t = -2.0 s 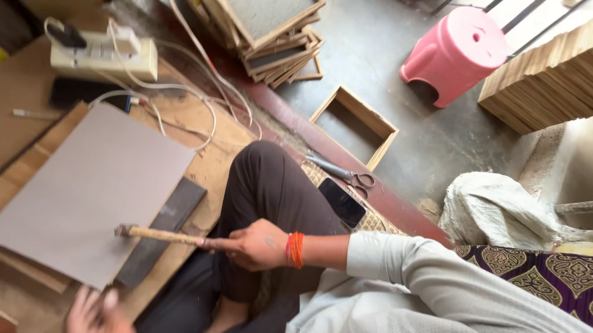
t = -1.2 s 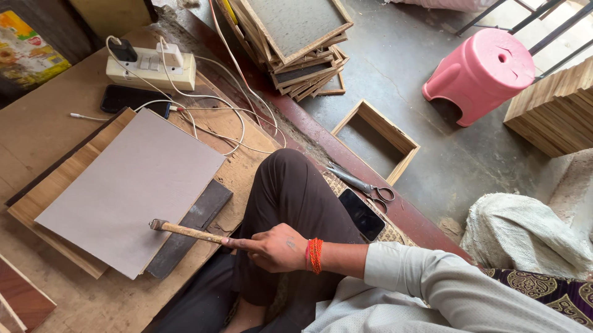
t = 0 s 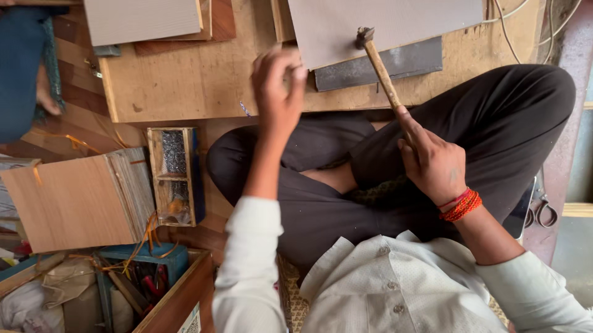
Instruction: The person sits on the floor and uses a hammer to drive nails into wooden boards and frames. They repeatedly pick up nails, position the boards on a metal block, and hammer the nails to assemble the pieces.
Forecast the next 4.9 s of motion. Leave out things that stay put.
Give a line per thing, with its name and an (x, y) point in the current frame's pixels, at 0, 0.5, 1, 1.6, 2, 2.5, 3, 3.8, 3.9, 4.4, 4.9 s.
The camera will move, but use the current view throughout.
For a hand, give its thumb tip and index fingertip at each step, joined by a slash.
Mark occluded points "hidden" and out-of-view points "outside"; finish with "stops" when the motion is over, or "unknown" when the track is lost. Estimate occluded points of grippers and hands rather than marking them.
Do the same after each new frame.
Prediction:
wooden-handled hammer: (389, 91) (365, 93) (374, 74) (361, 87) (373, 100) (484, 72) (525, 69) (521, 78) (508, 78) (453, 80) (445, 83)
left hand: (298, 71)/(294, 65) (326, 59)/(314, 58) (319, 56)/(314, 56) (307, 58)/(303, 34) (305, 60)/(302, 32) (180, 108)/(176, 101) (177, 162)/(177, 156) (212, 106)/(208, 101) (273, 88)/(275, 73) (389, 42)/(384, 40) (389, 41)/(381, 40)
right hand: (400, 142)/(399, 106) (394, 146)/(387, 115) (403, 136)/(403, 102) (396, 139)/(385, 111) (391, 143)/(384, 119) (471, 135)/(499, 92) (501, 130)/(533, 90) (498, 134)/(529, 92) (488, 137)/(519, 100) (462, 144)/(468, 110) (455, 147)/(461, 114)

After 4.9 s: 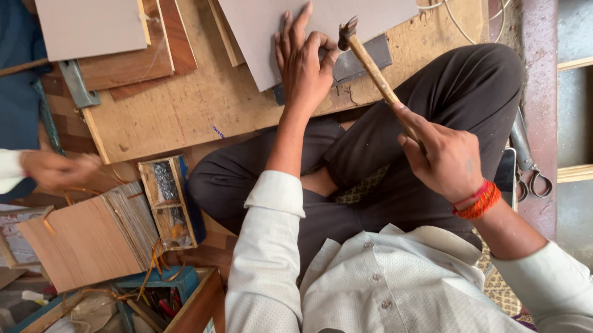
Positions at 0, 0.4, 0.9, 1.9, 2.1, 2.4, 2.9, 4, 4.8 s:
wooden-handled hammer: (382, 85) (380, 83) (377, 160) (378, 205) (378, 205) (378, 205) (378, 205) (378, 205) (387, 82)
grey-backed wooden frame: (310, 20) (310, 20) (307, 12) outside outside outside (254, 20) (258, 39) (263, 54)
left hand: (334, 49)/(327, 50) (317, 57)/(316, 15) (319, 57)/(333, 49) (247, 69)/(241, 55) (248, 81)/(239, 69) (159, 134)/(158, 124) (173, 193)/(172, 183) (323, 40)/(317, 40) (334, 47)/(324, 46)
right hand: (406, 142)/(402, 111) (400, 142)/(400, 110) (397, 207)/(393, 164) (338, 113)/(331, 95) (306, 137)/(294, 114) (371, 31)/(363, 4) (337, 61)/(335, 50) (338, 68)/(327, 62) (398, 135)/(401, 94)

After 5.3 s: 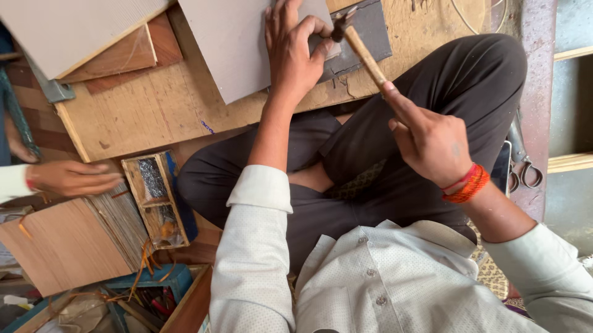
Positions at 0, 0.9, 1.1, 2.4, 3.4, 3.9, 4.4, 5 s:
wooden-handled hammer: (378, 76) (380, 85) (375, 75) (348, 190) (365, 217) stops
small metal hanger hook: hidden hidden hidden hidden (303, 194) (314, 177) (319, 165) hidden
left hand: (332, 41)/(323, 38) (335, 54)/outside (334, 52)/outside (218, 214)/(213, 209) (295, 196)/(293, 189) (308, 179)/(308, 175) (311, 166)/(309, 165) (258, 83)/(257, 81)
right hand: (396, 128)/(390, 88) (391, 130)/(392, 106) (390, 128)/(389, 100) (358, 205)/(347, 178) (311, 207)/(308, 193) (321, 185)/(324, 180) (321, 174)/(317, 140) (344, 161)/(345, 153)

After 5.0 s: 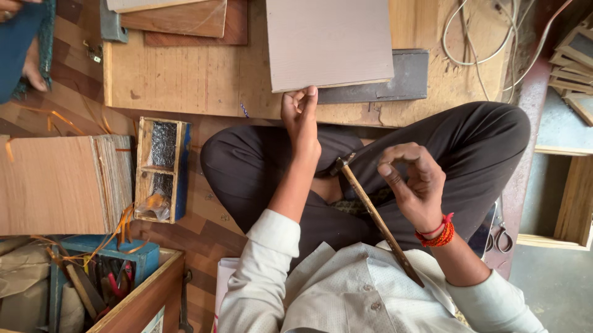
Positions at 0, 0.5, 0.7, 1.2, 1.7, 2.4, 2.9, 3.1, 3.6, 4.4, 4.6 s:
wooden-handled hammer: (380, 222) (380, 222) (380, 222) (380, 222) (380, 222) (380, 222) (380, 222) (380, 222) (382, 204) (412, 139) (427, 122)
grey-backed wooden frame: (330, 39) (362, 50) (374, 47) outside outside (376, 19) (345, 27) (352, 19) (389, 20) stops
small metal hanger hook: hidden hidden hidden hidden hidden (394, 41) (383, 61) (380, 68) (374, 80) stops
left hand: (313, 84)/(309, 84) (334, 66)/(317, 52) (357, 33)/(345, 35) outside outside (245, 70)/(239, 68) (171, 149)/(170, 143) (169, 150)/(169, 142) (156, 138)/(154, 137) (362, 68)/(361, 63) (367, 67)/(362, 65)
right hand: (382, 167)/(388, 159) (444, 142)/(446, 147) (456, 38)/(455, 39) unknown

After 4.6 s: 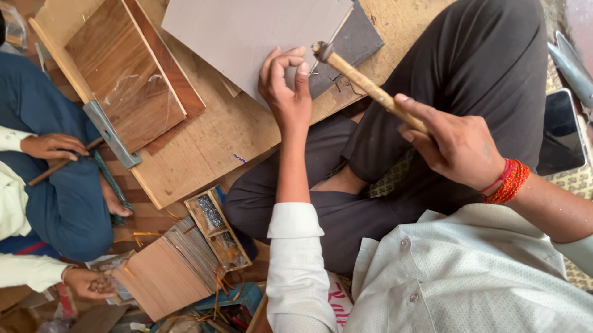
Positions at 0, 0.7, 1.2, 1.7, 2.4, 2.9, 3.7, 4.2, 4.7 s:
wooden-handled hammer: (378, 94) (398, 64) (379, 118) (369, 131) (379, 94) (367, 84) (358, 91) (383, 85) (394, 150)
left hand: (303, 62)/(298, 63) (306, 36)/(288, 33) (308, 42)/(293, 49) (302, 46)/(298, 36) (295, 71)/(294, 63) (316, 60)/(306, 65) (304, 70)/(292, 41) (307, 68)/(284, 41) (304, 77)/(314, 57)
right hand: (405, 139)/(400, 98) (421, 115)/(423, 76) (409, 145)/(395, 122) (405, 151)/(385, 132) (412, 142)/(408, 99) (413, 122)/(396, 92) (404, 121)/(386, 102) (407, 122)/(392, 103) (434, 186)/(413, 150)

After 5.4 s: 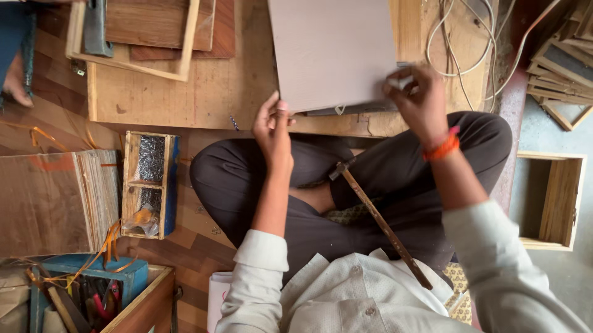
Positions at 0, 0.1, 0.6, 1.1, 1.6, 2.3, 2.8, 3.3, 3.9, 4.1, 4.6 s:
wooden-handled hammer: (384, 226) (384, 226) (384, 226) (384, 226) (384, 226) (433, 144) (419, 119) (416, 121) (410, 125) (401, 123) (402, 118)
grey-backed wooden frame: (334, 48) (335, 45) (345, 46) (319, 44) (314, 62) (314, 62) (314, 62) (314, 62) (314, 62) (314, 62) (334, 63)
small metal hanger hook: (339, 109) (320, 114) (278, 82) (240, 52) (231, 44) (231, 44) (231, 44) (231, 44) (231, 44) (231, 44) hidden
left hand: (283, 102)/(279, 92) (261, 90)/(263, 82) (167, 115)/(163, 109) (159, 171)/(159, 163) (151, 138)/(147, 135) (373, 83)/(367, 78) (372, 83)/(366, 79) (358, 86)/(368, 64) (357, 85)/(369, 53) (358, 84)/(370, 50) (271, 95)/(263, 78)
right hand: (384, 89)/(389, 76) (370, 111)/(374, 100) (410, 77)/(418, 42) (391, 85)/(398, 65) (379, 137)/(386, 109) (428, 188)/(444, 155) (415, 170)/(427, 141) (414, 170)/(428, 145) (409, 172)/(417, 142) (405, 173)/(414, 141) (398, 168)/(413, 134)

